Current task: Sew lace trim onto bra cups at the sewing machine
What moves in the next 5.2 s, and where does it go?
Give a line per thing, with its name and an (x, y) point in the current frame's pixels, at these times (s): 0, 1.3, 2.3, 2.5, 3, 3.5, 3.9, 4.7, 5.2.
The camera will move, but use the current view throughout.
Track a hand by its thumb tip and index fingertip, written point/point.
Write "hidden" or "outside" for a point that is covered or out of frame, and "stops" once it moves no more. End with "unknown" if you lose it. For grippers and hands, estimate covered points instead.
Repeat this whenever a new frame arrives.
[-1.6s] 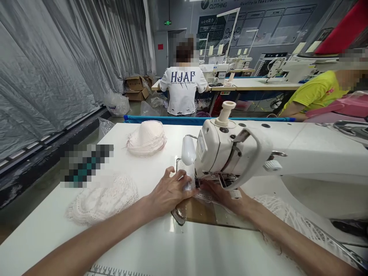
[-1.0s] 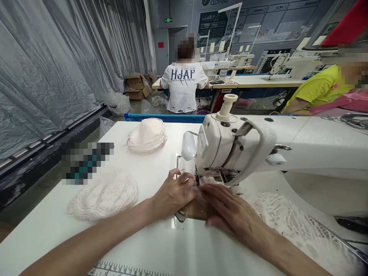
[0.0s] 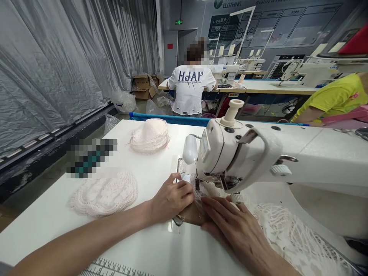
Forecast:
white lace and mesh bra cup piece: (208, 192) hidden hidden outside outside outside outside outside outside

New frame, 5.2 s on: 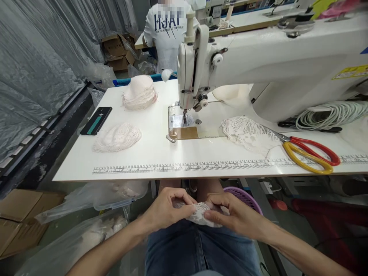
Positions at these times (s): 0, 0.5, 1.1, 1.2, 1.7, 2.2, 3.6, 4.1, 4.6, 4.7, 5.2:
white lace and mesh bra cup piece: (201, 214) (175, 150) (175, 136) (178, 137) (181, 131) (178, 125) (176, 118) (175, 116) stops
left hand: (194, 210)/(196, 214) (183, 129)/(181, 132) (177, 117)/(174, 120) (179, 119)/(180, 121) (183, 128)/(186, 124) (180, 123)/(185, 119) (178, 130)/(180, 136) (180, 125)/(185, 123) stops
right hand: (204, 214)/(216, 222) (199, 138)/(201, 141) (198, 132)/(185, 133) (198, 132)/(185, 132) (195, 133)/(188, 134) (190, 131)/(186, 127) (193, 132)/(186, 128) (192, 133)/(187, 131) (192, 134)/(188, 133) (192, 133)/(188, 133) (191, 133)/(188, 129)

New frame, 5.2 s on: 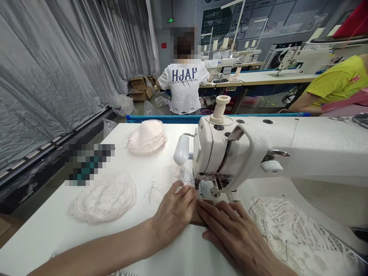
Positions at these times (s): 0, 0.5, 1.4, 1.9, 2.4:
white lace and mesh bra cup piece: (183, 178) (184, 186) hidden hidden hidden
left hand: (192, 198)/(198, 198) (187, 170)/(187, 178) unknown

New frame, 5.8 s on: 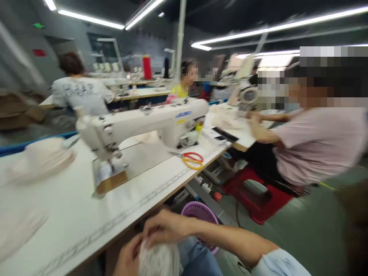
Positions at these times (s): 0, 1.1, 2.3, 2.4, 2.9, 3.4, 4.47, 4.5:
white lace and mesh bra cup piece: (159, 259) (145, 258) (136, 273) (138, 275) (142, 275) (146, 272) (150, 259) (149, 258)
left hand: (159, 228)/(160, 225) (143, 240)/(151, 235) outside outside/(142, 275) outside outside (142, 275)/(142, 275) (141, 275)/(141, 274)
right hand: (149, 252)/(150, 244) (142, 237)/(146, 240) (147, 269)/(134, 260) (145, 268)/(134, 259) outside/(152, 267) (155, 261)/(153, 271) (168, 251)/(157, 244) (170, 249)/(157, 242)

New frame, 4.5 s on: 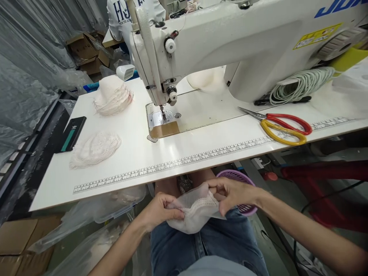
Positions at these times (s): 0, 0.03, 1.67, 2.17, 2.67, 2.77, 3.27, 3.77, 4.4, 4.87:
white lace and mesh bra cup piece: (195, 209) (194, 208) hidden hidden (242, 214) (237, 216) (242, 256) (242, 273) (223, 237) (209, 218)

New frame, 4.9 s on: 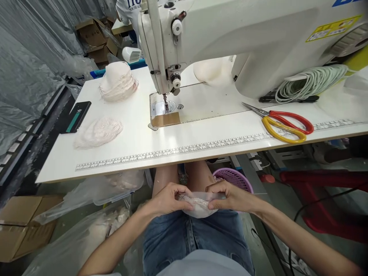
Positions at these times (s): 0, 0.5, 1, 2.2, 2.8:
white lace and mesh bra cup piece: (200, 204) (194, 195) (193, 194) stops
left hand: (196, 210)/(195, 203) (191, 200)/(193, 194) (193, 197)/(190, 196) (192, 189)/(190, 188) (194, 188)/(193, 191)
right hand: (207, 207)/(208, 209) (200, 200)/(205, 201) (199, 194)/(200, 201) (195, 191)/(205, 195) (194, 191)/(200, 195)

